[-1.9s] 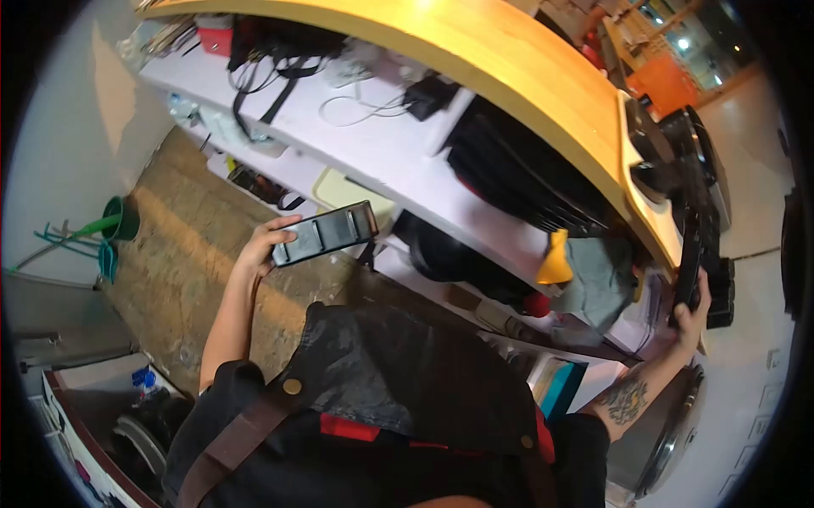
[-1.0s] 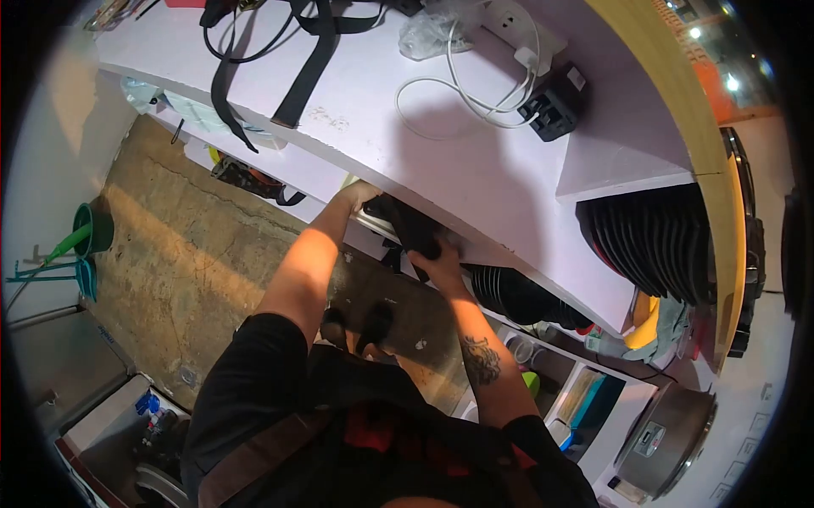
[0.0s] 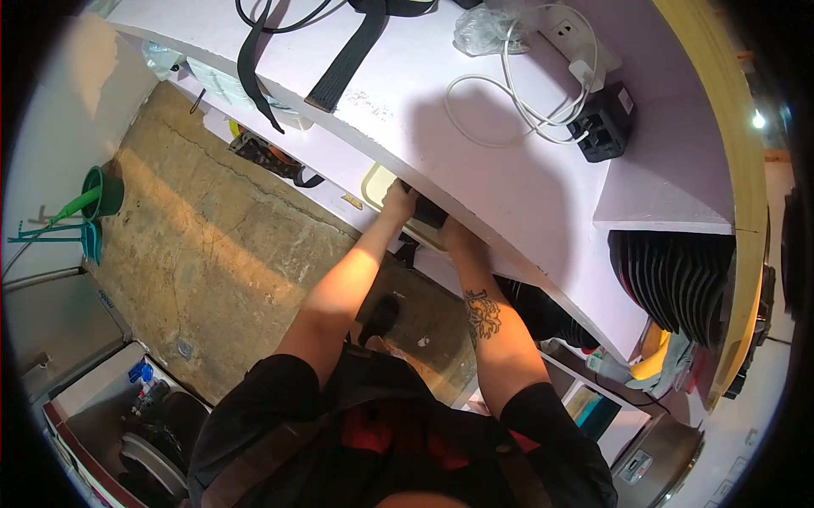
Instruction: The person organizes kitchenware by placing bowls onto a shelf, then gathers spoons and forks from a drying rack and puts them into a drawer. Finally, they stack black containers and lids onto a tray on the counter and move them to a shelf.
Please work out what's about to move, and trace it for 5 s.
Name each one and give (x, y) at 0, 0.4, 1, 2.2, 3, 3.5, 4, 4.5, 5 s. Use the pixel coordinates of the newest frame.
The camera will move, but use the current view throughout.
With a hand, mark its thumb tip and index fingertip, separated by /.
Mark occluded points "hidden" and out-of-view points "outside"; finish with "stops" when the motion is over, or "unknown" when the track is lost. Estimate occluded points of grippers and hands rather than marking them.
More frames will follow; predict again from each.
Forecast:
stack of black divided dishes: hidden hidden hidden (754, 371) (732, 436) (403, 327) (390, 196) (454, 146) (455, 143)
left hand: (413, 183)/(409, 174) (411, 174)/(412, 171) (609, 435)/(613, 416) (742, 396)/(747, 377) (707, 459)/(740, 407) (419, 344)/(401, 293) (407, 210)/(381, 190) (477, 168)/(440, 166) (478, 163)/(455, 172)
right hand: (444, 217)/(457, 194) (439, 229)/(451, 207) (688, 406)/(703, 397) (750, 370)/(750, 363) (696, 456)/(719, 418) (416, 361)/(438, 291) (403, 230)/(418, 179) (479, 186)/(486, 140) (463, 181)/(466, 137)

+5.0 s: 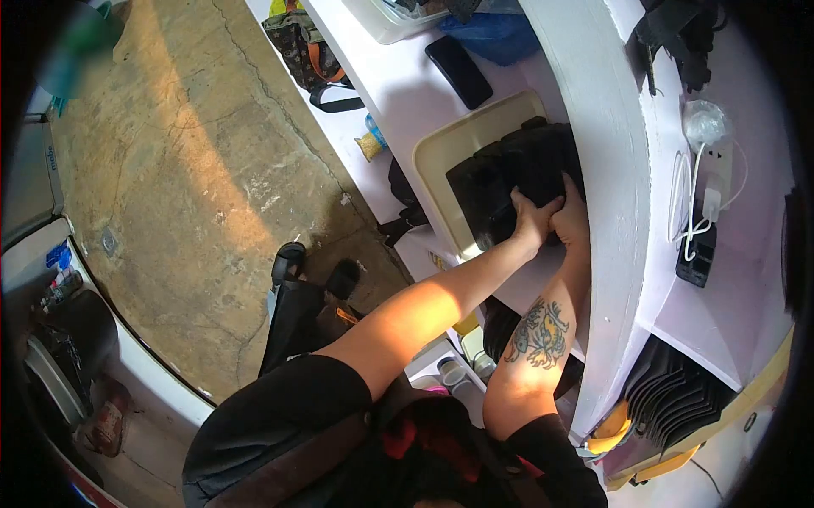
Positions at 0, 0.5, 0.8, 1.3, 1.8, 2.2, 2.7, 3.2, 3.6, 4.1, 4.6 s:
stack of black divided dishes: (480, 199) (480, 199) (499, 211) (489, 205) (481, 215) stops
stack of black divided dishes: (511, 171) (511, 171) (511, 171) (519, 192) hidden hidden hidden hidden hidden hidden hidden
stack of black divided dishes: (679, 433) (679, 433) (679, 433) (679, 433) (679, 433) (679, 433) (679, 433) (677, 436) (678, 429) (667, 440) (662, 453)
left hand: (561, 197)/(519, 186) (551, 208)/(526, 190) (496, 189)/(489, 156) (481, 176)/(475, 148) (444, 350)/(442, 335) outside/(609, 503) (667, 504)/(668, 492) (655, 486)/(675, 461) (654, 481)/(678, 457) (649, 479)/(680, 459) (643, 487)/(678, 471)
right hand: (542, 208)/(569, 166) (541, 203)/(568, 164) (535, 202)/(560, 164) (541, 204)/(567, 171) (466, 388)/(482, 353) (619, 501)/(640, 485) (680, 471)/(679, 462) (685, 450)/(681, 445) (696, 433)/(695, 429) (688, 444)/(685, 441) (682, 461)/(679, 456)

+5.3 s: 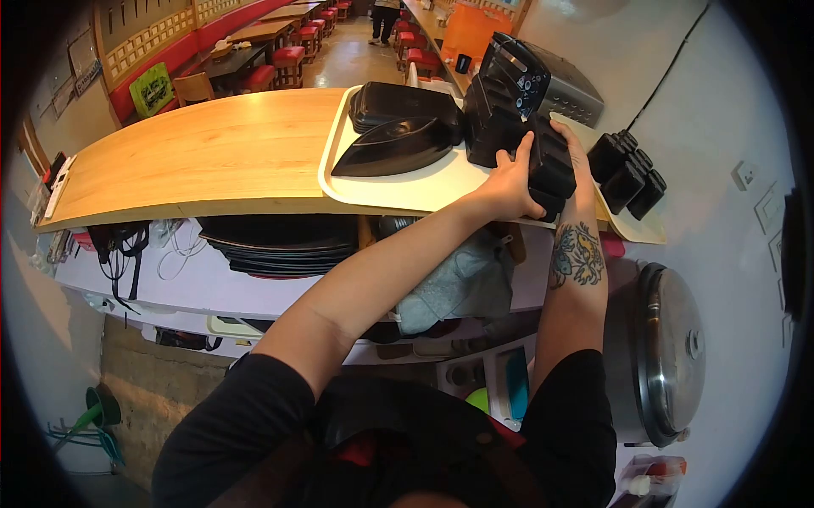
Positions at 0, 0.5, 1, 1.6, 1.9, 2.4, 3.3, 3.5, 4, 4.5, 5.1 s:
stack of black divided dishes: (549, 166) (569, 150) (267, 354) (222, 319) (237, 300) (243, 296) (230, 296) (228, 295) hidden hidden hidden
left hand: (538, 212)/(526, 132) (567, 186)/(521, 120) (203, 396)/(198, 349) (189, 319)/(194, 317) (205, 298)/(209, 293) (213, 292)/(212, 287) (216, 308)/(209, 287) (212, 305)/(207, 288) (209, 346)/(210, 335) (158, 313)/(168, 286) (512, 91)/(508, 110)
right hand: (555, 119)/(545, 127) (584, 124)/(560, 110) (260, 330)/(274, 302) (219, 319)/(233, 313) (235, 304)/(248, 301) (236, 300)/(256, 296) (215, 309)/(223, 289) (219, 319)/(222, 300) (212, 367)/(211, 351) (278, 289)/(293, 265) (519, 92)/(507, 110)

